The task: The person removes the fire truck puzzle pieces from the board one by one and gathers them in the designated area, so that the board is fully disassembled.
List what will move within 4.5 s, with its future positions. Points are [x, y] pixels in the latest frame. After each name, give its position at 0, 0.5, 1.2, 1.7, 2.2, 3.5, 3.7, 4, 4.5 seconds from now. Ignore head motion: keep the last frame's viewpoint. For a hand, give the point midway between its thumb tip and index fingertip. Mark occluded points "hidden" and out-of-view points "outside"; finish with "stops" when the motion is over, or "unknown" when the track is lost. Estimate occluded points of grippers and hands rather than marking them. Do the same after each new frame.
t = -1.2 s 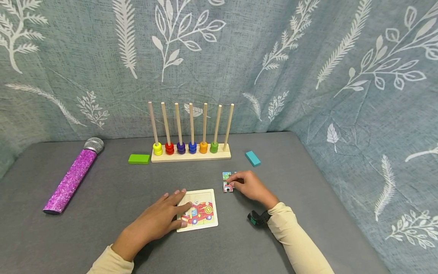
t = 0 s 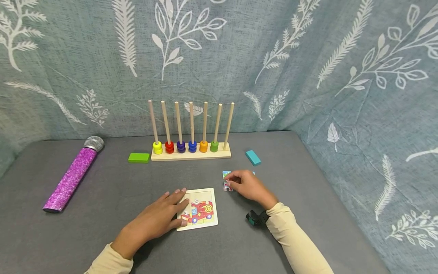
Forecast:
red and blue puzzle piece (truck cab): [196, 209] [196, 209] [196, 209] [196, 209] [196, 209] [196, 208] [197, 209] [199, 206] [208, 199]
right hand: [218, 180] [208, 186] [196, 193] [194, 197] [192, 199] [187, 203] [187, 202] [191, 197] [199, 190]

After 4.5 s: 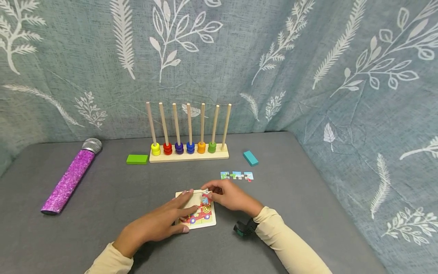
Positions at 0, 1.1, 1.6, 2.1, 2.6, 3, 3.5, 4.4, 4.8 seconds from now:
red and blue puzzle piece (truck cab): [206, 199] [231, 185] [237, 186] [238, 186] [238, 186] [237, 187] hidden hidden [238, 186]
right hand: [197, 190] [222, 179] [228, 180] [229, 181] [229, 180] [229, 179] [220, 183] [201, 196] [196, 197]

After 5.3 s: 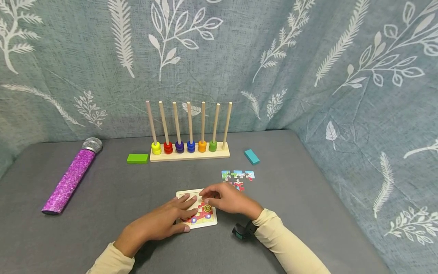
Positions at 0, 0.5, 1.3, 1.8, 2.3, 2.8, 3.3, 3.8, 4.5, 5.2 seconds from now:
red and yellow puzzle piece (hose reel): [207, 208] [207, 208] [207, 208] [207, 208] [206, 209] [206, 207] [209, 203] [220, 200] [234, 194] [246, 188]
right hand: [195, 196] [195, 196] [195, 198] [195, 205] [195, 206] [197, 203] [201, 198] [210, 195] [225, 189] [236, 183]

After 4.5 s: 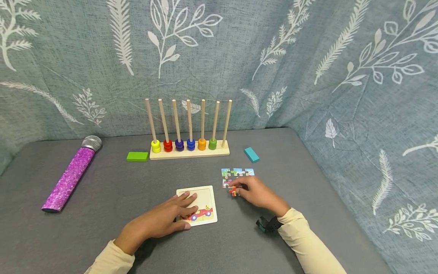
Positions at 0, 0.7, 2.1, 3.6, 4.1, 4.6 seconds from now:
red and yellow puzzle piece (hose reel): [233, 192] [246, 186] [250, 184] stops
right hand: [225, 187] [236, 181] [241, 175] [201, 197] [188, 205] [184, 209]

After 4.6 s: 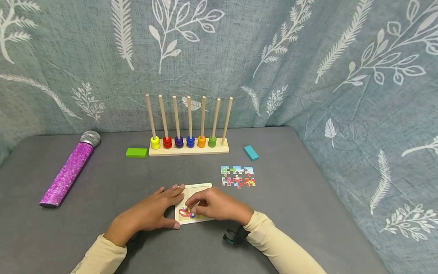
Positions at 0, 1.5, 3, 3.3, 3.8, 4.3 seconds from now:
yellow and red corner puzzle piece (bumper): [184, 215] [184, 214] [191, 209] [203, 202] [216, 198] [225, 196]
right hand: [183, 207] [177, 208] [182, 202] [193, 195] [207, 192] [215, 189]

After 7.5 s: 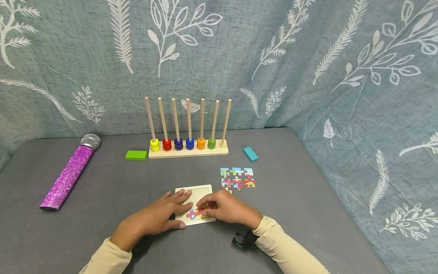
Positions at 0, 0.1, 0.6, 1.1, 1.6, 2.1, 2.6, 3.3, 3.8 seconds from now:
red puzzle piece with blue wheel: [194, 215] [194, 215] [194, 215] [194, 215] [194, 217] [205, 206] [217, 199] [236, 192] [238, 195]
right hand: [193, 208] [193, 208] [192, 208] [189, 207] [188, 207] [198, 199] [209, 193] [228, 186] [230, 190]

